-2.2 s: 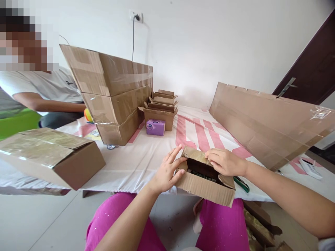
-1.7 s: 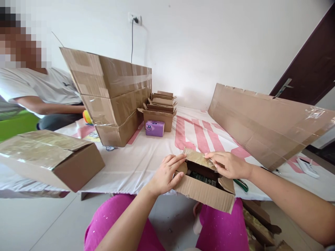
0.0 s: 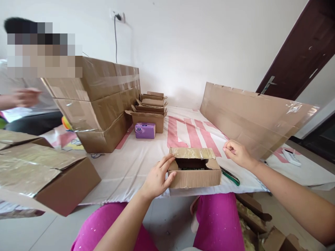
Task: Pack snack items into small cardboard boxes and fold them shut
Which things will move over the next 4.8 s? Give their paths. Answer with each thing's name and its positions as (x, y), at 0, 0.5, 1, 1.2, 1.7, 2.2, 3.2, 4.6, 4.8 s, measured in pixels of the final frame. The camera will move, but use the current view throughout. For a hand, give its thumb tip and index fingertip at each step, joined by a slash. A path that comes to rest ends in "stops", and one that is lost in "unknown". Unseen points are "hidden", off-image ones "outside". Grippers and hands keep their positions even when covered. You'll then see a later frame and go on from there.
left hand: (175, 171)/(177, 158) (176, 194)/(179, 159) (175, 163)/(175, 171) (175, 163)/(173, 172) (175, 163)/(174, 171) (173, 164)/(177, 166) (175, 168)/(178, 168) stops
right hand: (225, 149)/(229, 153) (224, 153)/(222, 154) (230, 153)/(219, 147) (222, 155)/(216, 153) (224, 153)/(218, 148) (222, 152)/(217, 149) (216, 161)/(214, 158) (194, 162)/(190, 153) (194, 159)/(192, 154)

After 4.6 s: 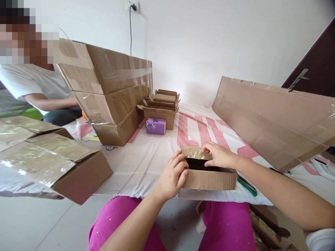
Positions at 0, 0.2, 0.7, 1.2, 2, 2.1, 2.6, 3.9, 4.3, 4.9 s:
right hand: (205, 164)/(202, 154) (206, 162)/(204, 155) (206, 158)/(204, 156) (201, 157)/(199, 160) (206, 149)/(202, 150) (209, 147)/(204, 147) (210, 156)/(206, 152) (209, 151)/(206, 151) (207, 150)/(205, 149) (211, 152)/(207, 153)

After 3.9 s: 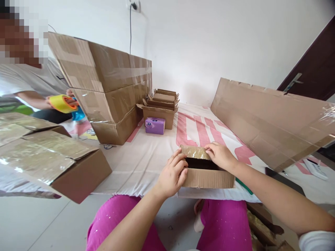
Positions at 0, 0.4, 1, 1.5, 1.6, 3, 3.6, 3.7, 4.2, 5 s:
green utility knife: (243, 186) (243, 186) (243, 186) (237, 177) (236, 177) (218, 158) (230, 160) (231, 159) (218, 156) (237, 176)
right hand: (208, 151)/(205, 150) (206, 149)/(204, 149) (211, 152)/(207, 152) (231, 172)/(228, 169) (233, 176)/(229, 170) (220, 159)/(212, 154) (217, 159)/(214, 157) (218, 158)/(214, 156) (214, 159)/(206, 154) (224, 151)/(224, 152)

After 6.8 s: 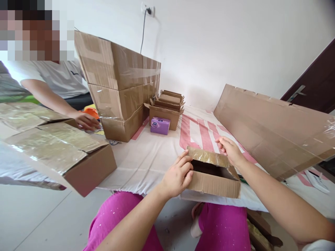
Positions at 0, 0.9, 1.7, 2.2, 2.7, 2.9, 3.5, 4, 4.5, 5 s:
right hand: (217, 139)/(217, 142) (215, 137)/(212, 145) (215, 140)/(214, 146) (202, 145)/(204, 148) (206, 155)/(205, 158) (207, 155)/(205, 156) (208, 155)/(204, 156) (210, 152)/(206, 155) (202, 157)/(206, 162) (206, 156)/(205, 156)

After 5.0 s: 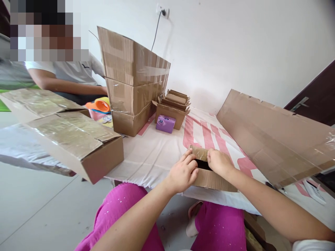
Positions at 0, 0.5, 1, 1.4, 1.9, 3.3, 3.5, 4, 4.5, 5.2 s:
left hand: (197, 169)/(199, 170) (197, 169)/(199, 169) (197, 170)/(200, 168) (196, 170)/(199, 159) (197, 170)/(199, 165) (208, 156)/(209, 160) (207, 155)/(209, 159) (206, 157)/(208, 160) stops
right hand: (210, 156)/(209, 156) (210, 158)/(208, 153) (207, 157)/(210, 152) (213, 153)/(212, 155) (209, 157)/(207, 159) (213, 164)/(213, 156) (211, 165)/(210, 157) (212, 163)/(211, 161) (213, 164)/(211, 162) (208, 162)/(209, 161)

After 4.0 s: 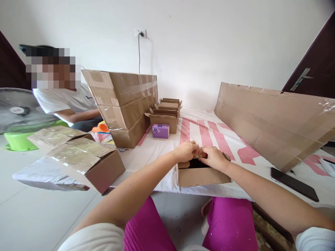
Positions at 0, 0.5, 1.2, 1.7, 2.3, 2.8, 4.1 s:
left hand: (193, 154)/(196, 157) (194, 157)/(194, 156) (194, 155)/(195, 155) (194, 162)/(194, 152) (194, 153)/(196, 153) (194, 152)/(195, 155) (186, 151)/(189, 155)
right hand: (201, 158)/(200, 156) (202, 159)/(200, 158) (198, 158)/(198, 157) (197, 154)/(198, 154) (198, 148)/(196, 151) (195, 150)/(193, 151) (198, 156)/(195, 154)

